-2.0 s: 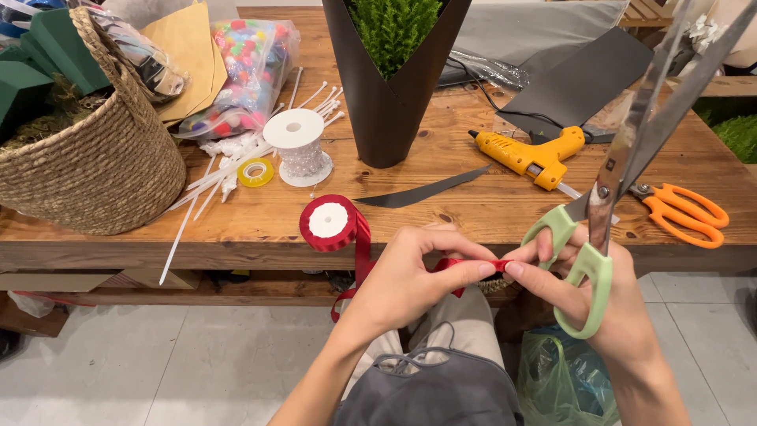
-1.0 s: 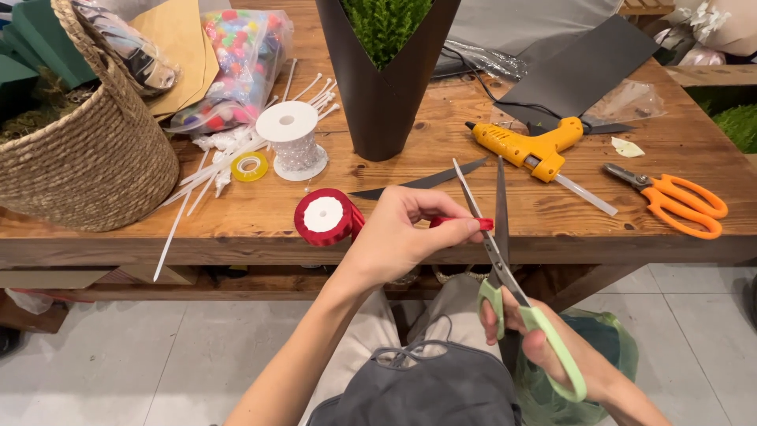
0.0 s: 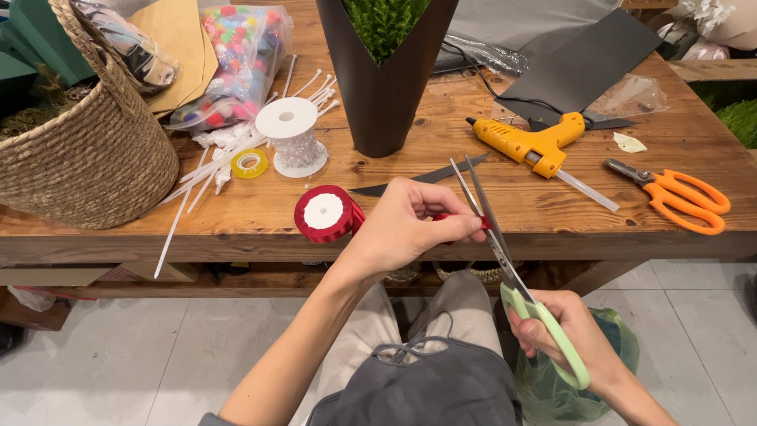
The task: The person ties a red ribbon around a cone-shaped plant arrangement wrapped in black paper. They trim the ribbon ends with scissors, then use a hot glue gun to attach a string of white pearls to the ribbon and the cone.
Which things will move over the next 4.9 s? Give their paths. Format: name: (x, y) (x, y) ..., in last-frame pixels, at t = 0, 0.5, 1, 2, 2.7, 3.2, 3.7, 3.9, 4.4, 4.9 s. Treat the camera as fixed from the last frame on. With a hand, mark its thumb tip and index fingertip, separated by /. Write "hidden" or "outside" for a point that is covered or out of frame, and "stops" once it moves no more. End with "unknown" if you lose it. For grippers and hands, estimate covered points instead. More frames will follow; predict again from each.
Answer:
green-handled scissors: (506, 265) (529, 249) (469, 199) (477, 205) stops
red ribbon bow: (464, 220) (456, 221) (420, 179) (465, 194) (482, 180) (489, 186) (476, 200) (472, 189) (466, 181) (430, 97)
left hand: (480, 223)/(481, 234) (467, 212)/(471, 223) (427, 189)/(431, 179) (448, 188)/(442, 202) (450, 202)/(472, 219) (468, 256)/(471, 249) (434, 257)/(441, 212) (442, 212)/(441, 202) (464, 200)/(486, 202) (398, 63)/(406, 30)
right hand: (517, 320)/(528, 340) (504, 269)/(542, 297) (473, 187)/(459, 217) (466, 196)/(464, 211) (477, 179)/(471, 193) (496, 186)/(488, 201) (486, 200)/(484, 218) (477, 189)/(473, 205) (462, 159)/(462, 182) (441, 95)/(426, 110)

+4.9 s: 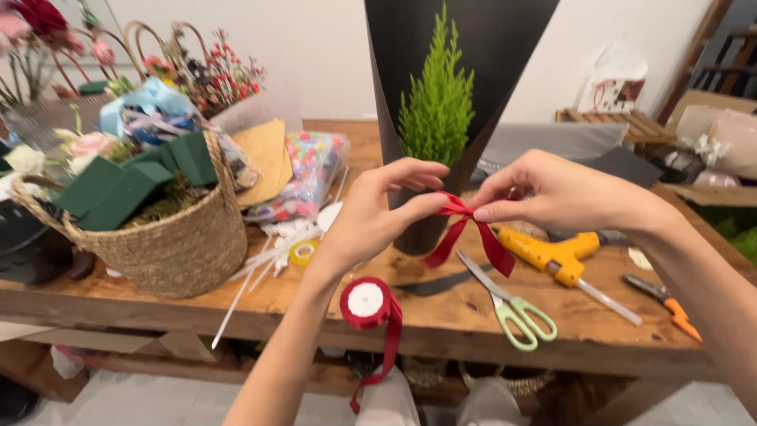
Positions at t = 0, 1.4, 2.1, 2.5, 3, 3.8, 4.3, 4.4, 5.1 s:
red ribbon bow: (466, 218) outside outside outside outside outside outside outside (374, 40)
left hand: (446, 197)/(451, 176) outside outside outside outside outside outside outside (344, 23)/(345, 7)
right hand: (474, 217)/(462, 225) outside outside (530, 48)/(512, 51) (526, 162)/(513, 177) (515, 248)/(507, 253) (502, 240)/(495, 247) (498, 240)/(492, 249) (515, 256)/(504, 264)

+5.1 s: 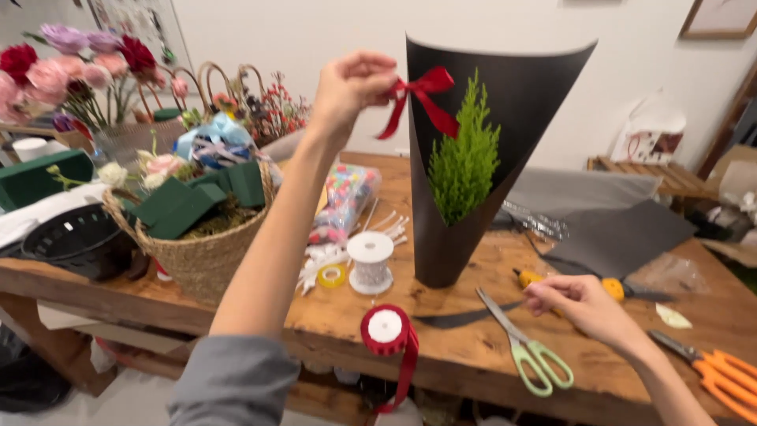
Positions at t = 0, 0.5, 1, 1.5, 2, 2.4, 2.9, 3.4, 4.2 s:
red ribbon bow: (416, 92) (464, 321) (451, 314) (451, 314) (451, 314) (451, 314) hidden hidden hidden
clear plastic bag of assorted ribbons: (227, 148) (227, 148) (227, 148) (227, 148) (227, 148) (227, 148) (238, 149) (244, 158) (250, 172)
left hand: (393, 80)/(395, 67) (448, 299)/(453, 297) (353, 261)/(357, 257) (339, 242)/(340, 238) (342, 230)/(344, 231) (277, 202)/(286, 198) (220, 133)/(219, 131) (251, 148)/(251, 154) (251, 164)/(248, 164)
right hand: (533, 291)/(521, 298) (529, 373)/(530, 355) (524, 357)/(533, 349) (507, 331)/(507, 333) (493, 309)/(490, 311) (414, 298)/(414, 301) (348, 242)/(349, 248) (318, 209)/(315, 214) (312, 212)/(311, 218)

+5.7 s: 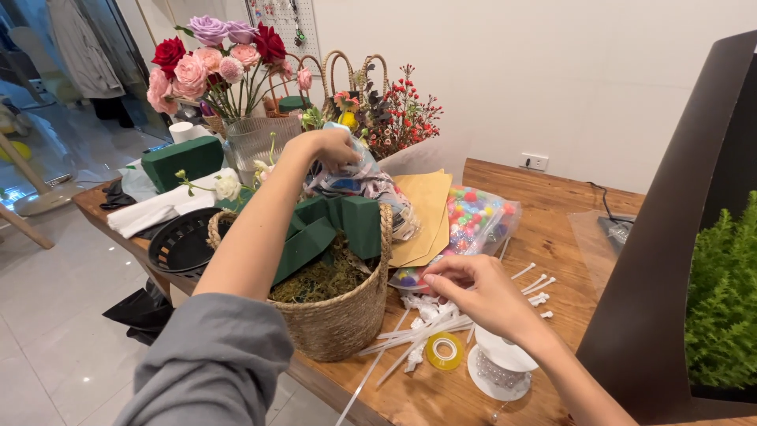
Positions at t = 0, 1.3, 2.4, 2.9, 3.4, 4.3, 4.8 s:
short string of white pearls: hidden (367, 89) (388, 136) (401, 134) (441, 133) (566, 209) outside
clear plastic bag of assorted ribbons: (364, 187) (374, 174) (377, 186) stops
left hand: (358, 158)/(349, 166) (375, 3)/(381, 43) (383, 143)/(389, 99) (391, 130)/(390, 122) (364, 122)/(368, 111) (430, 141)/(431, 137) outside
right hand: (429, 281)/(420, 279) (406, 231)/(407, 195) (393, 130)/(395, 107) (407, 131)/(401, 124) (488, 115)/(462, 134) (715, 202)/(663, 254) outside

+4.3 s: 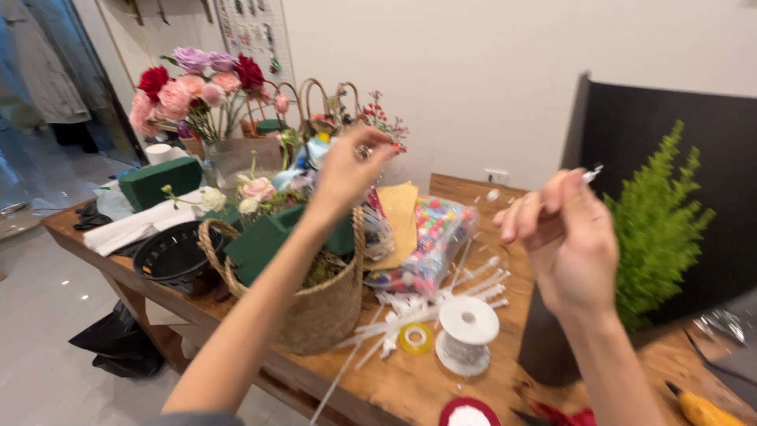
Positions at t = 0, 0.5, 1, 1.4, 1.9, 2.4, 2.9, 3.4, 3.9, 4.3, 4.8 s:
red ribbon bow: (565, 417) (565, 417) (565, 417) (571, 412) (574, 405) outside outside outside (748, 408) (742, 375) (715, 354)
short string of white pearls: (494, 193) outside outside outside outside outside outside outside outside outside outside
left hand: (394, 148)/(395, 146) outside outside (542, 394)/(557, 394) (543, 402)/(558, 407) outside outside outside outside outside (744, 386)/outside
right hand: (575, 175)/(549, 213) outside outside outside outside outside outside outside outside/(727, 412) outside/(719, 361) outside/(713, 358)

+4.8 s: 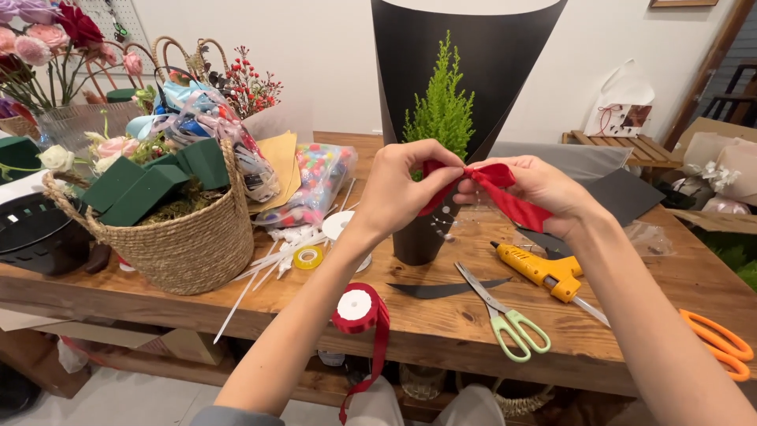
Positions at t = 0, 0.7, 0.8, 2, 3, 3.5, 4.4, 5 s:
red ribbon bow: (471, 178) (467, 178) (465, 178) (379, 4) (369, 0) (367, 1) (503, 262) (477, 300)
short string of white pearls: (447, 220) (442, 217) (442, 218) (393, 46) (380, 44) (381, 46) (438, 221) (469, 317)
left hand: (460, 169)/(466, 162) (462, 176)/(467, 167) (460, 168)/(469, 158) outside outside outside/(354, 0) (491, 254)/(489, 262) (458, 285)/(454, 291)
right hand: (480, 171)/(462, 174) (466, 177)/(459, 186) (467, 175)/(460, 180) (398, 40)/(390, 48) (443, 177)/(427, 184) (467, 229)/(451, 237) (508, 275)/(500, 253) (478, 292)/(471, 285)

